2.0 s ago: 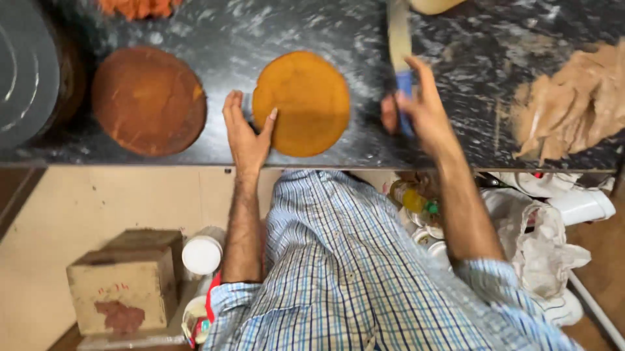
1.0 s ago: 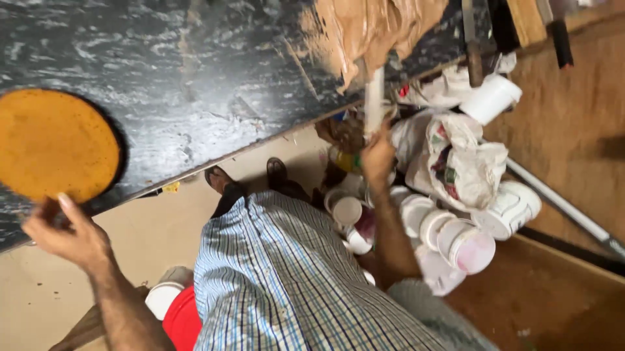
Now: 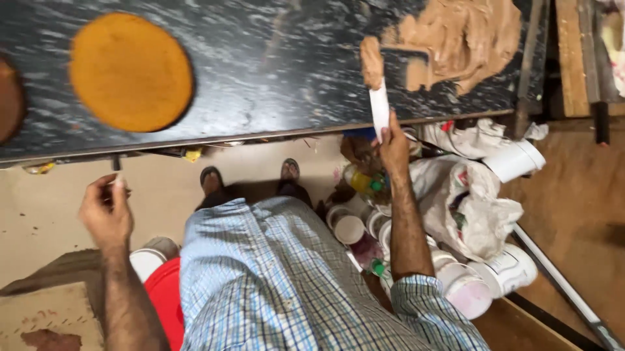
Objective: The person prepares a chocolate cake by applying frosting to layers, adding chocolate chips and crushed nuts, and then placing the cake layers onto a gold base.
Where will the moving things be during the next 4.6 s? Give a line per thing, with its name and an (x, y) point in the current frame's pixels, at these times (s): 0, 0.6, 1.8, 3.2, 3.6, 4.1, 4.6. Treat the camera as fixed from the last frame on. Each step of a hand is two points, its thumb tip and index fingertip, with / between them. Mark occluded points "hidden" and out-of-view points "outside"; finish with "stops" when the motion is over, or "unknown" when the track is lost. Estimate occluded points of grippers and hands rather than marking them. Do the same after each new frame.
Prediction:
blue-handled palette knife: (378, 98) (161, 76) (148, 86) (168, 87) (131, 100) (111, 93) (205, 73)
left hand: (120, 181)/(115, 178) (83, 159)/(44, 137) (93, 157)/(55, 142) (98, 154)/(60, 136) (94, 152)/(58, 134) stops
right hand: (382, 128)/(389, 110) (184, 117)/(179, 95) (168, 126)/(166, 105) (191, 130)/(183, 108) (167, 140)/(151, 118) (150, 129)/(143, 111) (223, 120)/(218, 100)

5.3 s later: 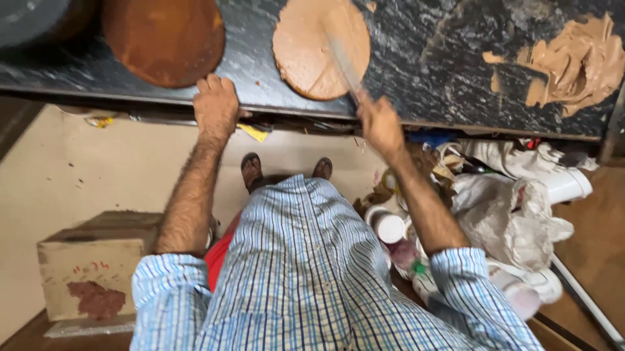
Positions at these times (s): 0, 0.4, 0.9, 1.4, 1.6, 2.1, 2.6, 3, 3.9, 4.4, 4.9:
blue-handled palette knife: (345, 68) (470, 70) (489, 57) stops
left hand: (247, 113)/(224, 88) (245, 114)/(222, 87) (228, 117)/(202, 90) (209, 115)/(188, 83) (226, 118)/(197, 88) (220, 114)/(205, 90) (225, 114)/(208, 89) (230, 116)/(207, 86) (221, 99)/(217, 87) (228, 106)/(218, 84) (225, 95)/(222, 83)
right hand: (363, 115)/(356, 96) (454, 116)/(459, 102) (396, 139)/(399, 131) (389, 128)/(387, 125) (397, 111)/(392, 107) (401, 87)/(394, 82) (416, 87)/(408, 81) (430, 89)/(421, 82) (450, 126)/(446, 123) (347, 28)/(342, 24) (345, 10)/(342, 9)

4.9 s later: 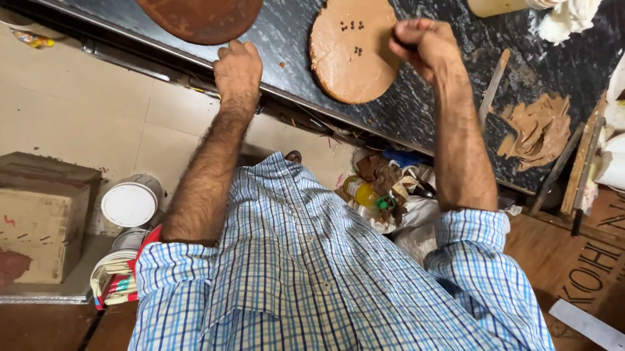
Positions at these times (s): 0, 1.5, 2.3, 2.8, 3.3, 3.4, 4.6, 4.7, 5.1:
left hand: (241, 69)/(242, 56) (238, 78)/(237, 57) (239, 79)/(238, 56) (236, 83)/(237, 59) (233, 69)/(236, 61) (234, 72)/(236, 60) (238, 78)/(237, 53) (238, 68)/(238, 52) (240, 66)/(240, 55)
right hand: (400, 32)/(398, 30) (385, 72)/(380, 65) (380, 74)/(378, 70) (394, 29)/(391, 26) (414, 16)/(409, 17) (415, 21)/(410, 21) (357, 88)/(349, 80) (357, 80)/(350, 74) (357, 61)/(354, 57)

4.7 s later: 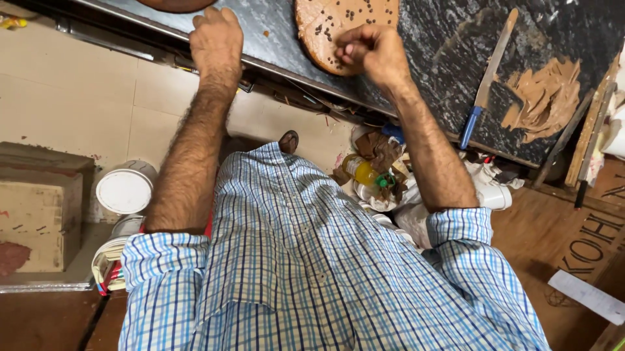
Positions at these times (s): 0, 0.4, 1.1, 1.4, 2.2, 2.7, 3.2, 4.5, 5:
left hand: (221, 40)/(220, 22) (223, 38)/(223, 25) (222, 43)/(222, 28) (221, 40)/(222, 30) (220, 44)/(219, 28) (225, 42)/(227, 32) (233, 74)/(252, 74) (361, 133)/(359, 106) (370, 204)/(367, 193)
right hand: (351, 48)/(343, 42) (350, 26)/(347, 21) (383, 42)/(376, 37) outside outside outside (247, 59)/(253, 44) (348, 133)/(377, 105) (358, 250)/(356, 250)

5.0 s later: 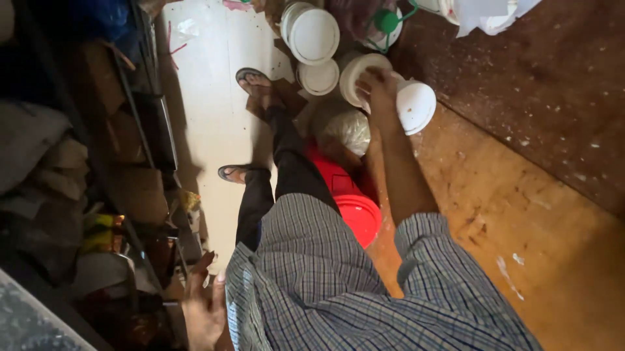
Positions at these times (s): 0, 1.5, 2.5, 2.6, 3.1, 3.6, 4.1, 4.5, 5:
white plastic bucket of crushed nuts: (316, 76) hidden (261, 138) (222, 145) (216, 221) (166, 225) (163, 223) (127, 217) (147, 263)
round white bucket lid: (318, 76) hidden (232, 239) (184, 270) outside outside stops
left hand: (220, 271)/(210, 254) (226, 258)/(225, 252) (204, 322)/(169, 320) (204, 331)/(167, 325) outside outside outside outside outside
right hand: (366, 72)/(369, 64) (324, 88)/(312, 88) (217, 296)/(216, 276) outside outside outside outside outside outside

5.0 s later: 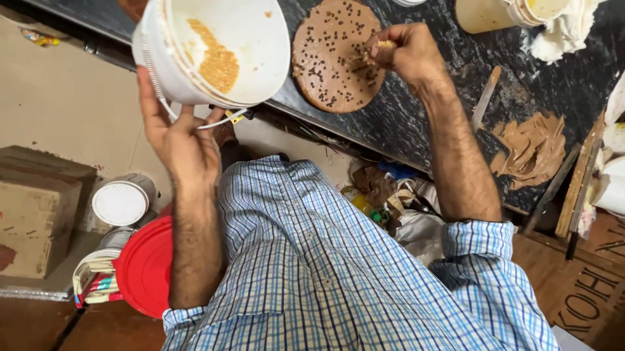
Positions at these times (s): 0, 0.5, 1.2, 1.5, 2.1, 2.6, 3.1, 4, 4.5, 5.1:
white plastic bucket of crushed nuts: (212, 47) (175, 71) (162, 85) (162, 84) (127, 91) (149, 85) (152, 95) (224, 99) (312, 141) (176, 83)
left hand: (197, 116)/(142, 65) (166, 154)/(101, 107) (157, 169)/(86, 120) (154, 169)/(86, 121) (132, 180)/(61, 134) (149, 172)/(82, 122) (149, 177)/(83, 130) (199, 173)/(150, 114) (273, 179)/(255, 121) (164, 167)/(102, 118)
right hand: (376, 49)/(370, 45) (369, 62)/(363, 57) (385, 74)/(381, 73) (351, 65)/(346, 63) (370, 4)/(366, 3) (401, 63)/(395, 64) (366, 96)/(359, 93) (409, 52)/(398, 43) (285, 139)/(279, 138) (392, 38)/(387, 36)

